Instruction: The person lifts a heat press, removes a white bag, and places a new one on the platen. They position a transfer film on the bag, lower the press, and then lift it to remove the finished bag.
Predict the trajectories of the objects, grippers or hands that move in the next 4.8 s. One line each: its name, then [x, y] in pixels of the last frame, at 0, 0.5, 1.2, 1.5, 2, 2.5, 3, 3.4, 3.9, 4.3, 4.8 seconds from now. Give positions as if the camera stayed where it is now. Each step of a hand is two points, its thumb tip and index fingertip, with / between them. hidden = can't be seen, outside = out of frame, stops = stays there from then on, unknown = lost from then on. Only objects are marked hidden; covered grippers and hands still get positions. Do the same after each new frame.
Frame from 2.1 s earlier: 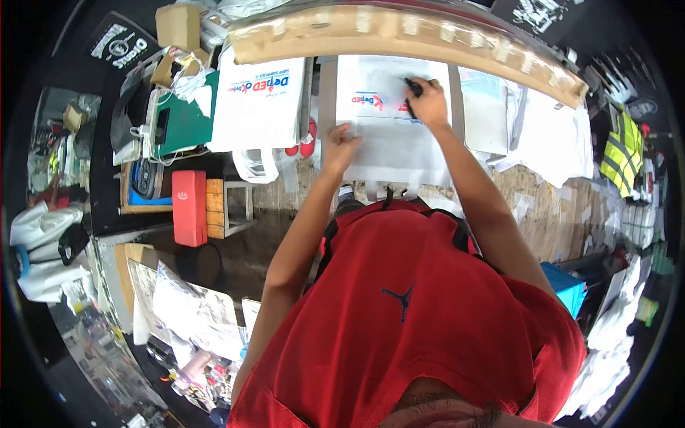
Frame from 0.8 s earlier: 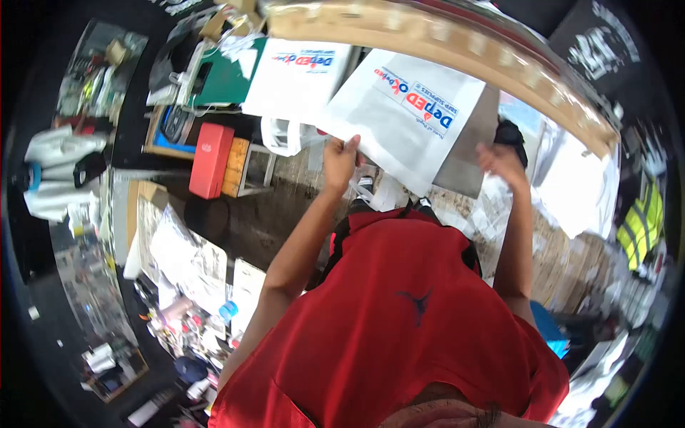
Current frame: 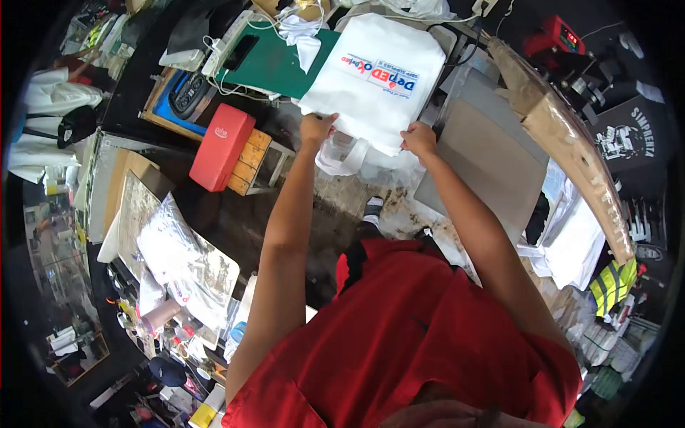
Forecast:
white tote bag with printed logo: [375, 81] [378, 80] [388, 98] stops
white tote bag with loop handles: [578, 242] [578, 242] [578, 242] [578, 242] [575, 252] [586, 285] [545, 261] [577, 235] [563, 283] [535, 245] [500, 187]
left hand: [337, 113]/[331, 123] [336, 120]/[323, 128] [396, 194]/[393, 198] [434, 243]/[425, 246] [466, 253]/[457, 253] [564, 270]/[558, 271] [523, 259]/[518, 252] [521, 253]/[521, 239] [542, 279]/[546, 261] [515, 217]/[517, 209] [475, 157]/[469, 155]
right hand: [401, 131]/[405, 131] [396, 148]/[410, 140] [555, 249]/[557, 249] [554, 251]/[558, 250] [555, 249]/[554, 249] [554, 305]/[557, 302] [533, 282]/[527, 274] [558, 270]/[571, 258] [561, 300]/[576, 279] [566, 255]/[569, 243] [480, 232]/[487, 218]

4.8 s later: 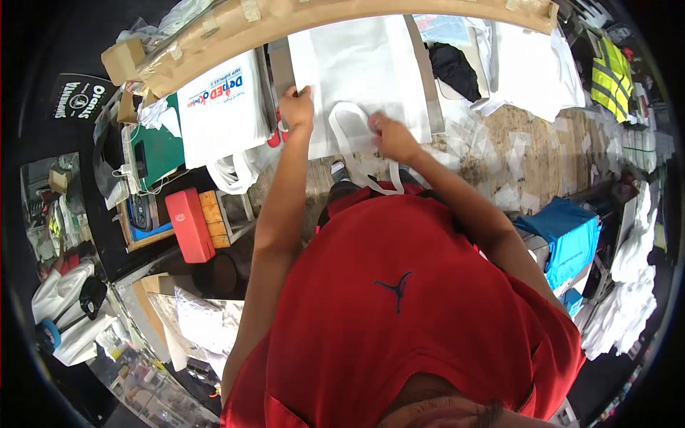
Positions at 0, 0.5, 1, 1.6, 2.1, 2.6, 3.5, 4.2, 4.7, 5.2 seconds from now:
red heat press upper platen with handle: [321, 5] [321, 5] [321, 5] [321, 5] [321, 5] [321, 5] hidden [373, 64] [374, 51] [369, 50]
left hand: [310, 84]/[306, 87] [302, 98]/[293, 100] [308, 115]/[300, 116] [306, 113]/[299, 115] [376, 113]/[371, 95] [339, 96]/[314, 66] unknown
right hand: [377, 138]/[376, 120] [434, 141]/[432, 137] [422, 117]/[431, 117] [424, 112]/[430, 112] [384, 104]/[367, 79] [387, 116]/[366, 62] unknown

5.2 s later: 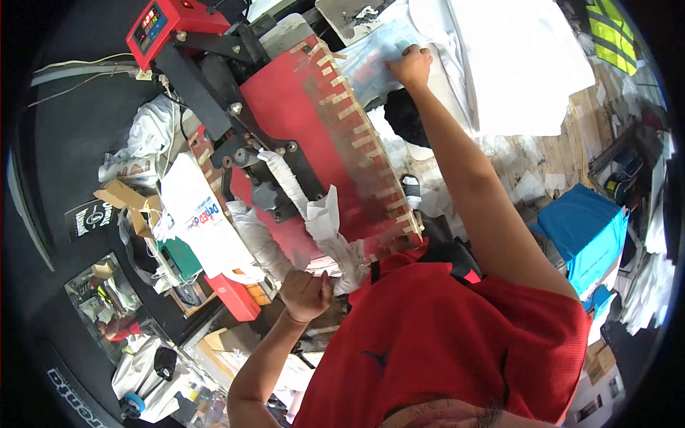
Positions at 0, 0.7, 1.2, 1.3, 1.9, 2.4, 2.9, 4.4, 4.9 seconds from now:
red heat press upper platen with handle: [307, 163] [289, 172] stops
translucent logo transfer film: [372, 62] [247, 301] [227, 286] [226, 291] [225, 320] [285, 417] [357, 417] [345, 269] [310, 346]
left hand: [324, 271]/[317, 286] [331, 289]/[314, 272] [205, 297]/[197, 272] [197, 302]/[189, 280] [198, 328]/[190, 312] [231, 405]/[207, 393] [311, 400]/[315, 404] [286, 259]/[285, 258] [292, 217]/[273, 201]
right hand: [389, 58]/[408, 51] [288, 291]/[276, 280] [289, 272]/[284, 244] [290, 270]/[286, 241] [288, 301]/[279, 281] [393, 412]/[389, 403] [433, 378]/[424, 381] [389, 241]/[398, 229] [301, 314]/[297, 310]

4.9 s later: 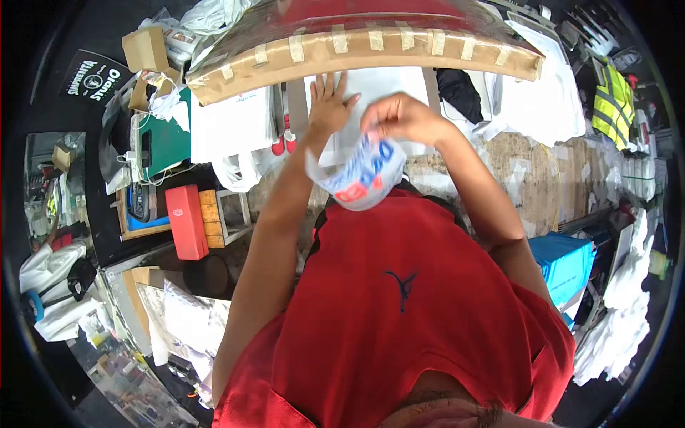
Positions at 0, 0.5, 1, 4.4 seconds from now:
translucent logo transfer film: [362, 178] [362, 75] [362, 79] [368, 79]
left hand: [353, 93]/[346, 72] [328, 92]/[293, 73] [373, 109]/[347, 83] unknown
right hand: [371, 130]/[365, 128] [401, 62]/[405, 59] [398, 61]/[403, 58] unknown

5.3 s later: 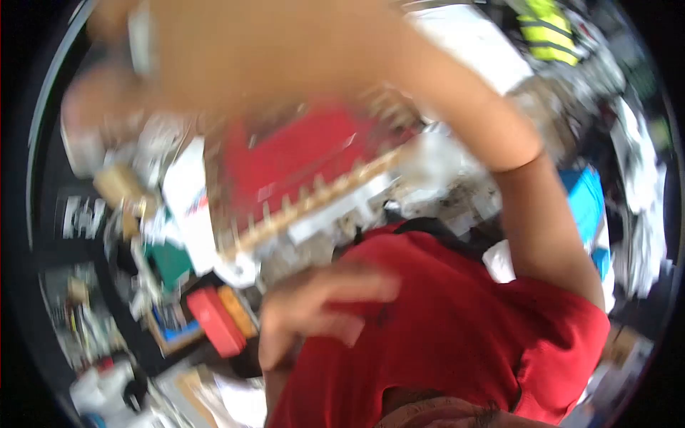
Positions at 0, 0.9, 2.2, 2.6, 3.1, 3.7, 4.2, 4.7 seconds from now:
red heat press upper platen with handle: [305, 150] [312, 134] [312, 144] stops
left hand: [331, 356]/[365, 328] [340, 178]/[324, 154] [295, 122]/[281, 113] stops
right hand: [155, 165]/[182, 77] [348, 173]/[349, 171] [427, 238]/[429, 245] [428, 242]/[432, 247] [426, 237]/[435, 244] [426, 236]/[435, 238] [427, 235]/[438, 239] [433, 223]/[430, 220]

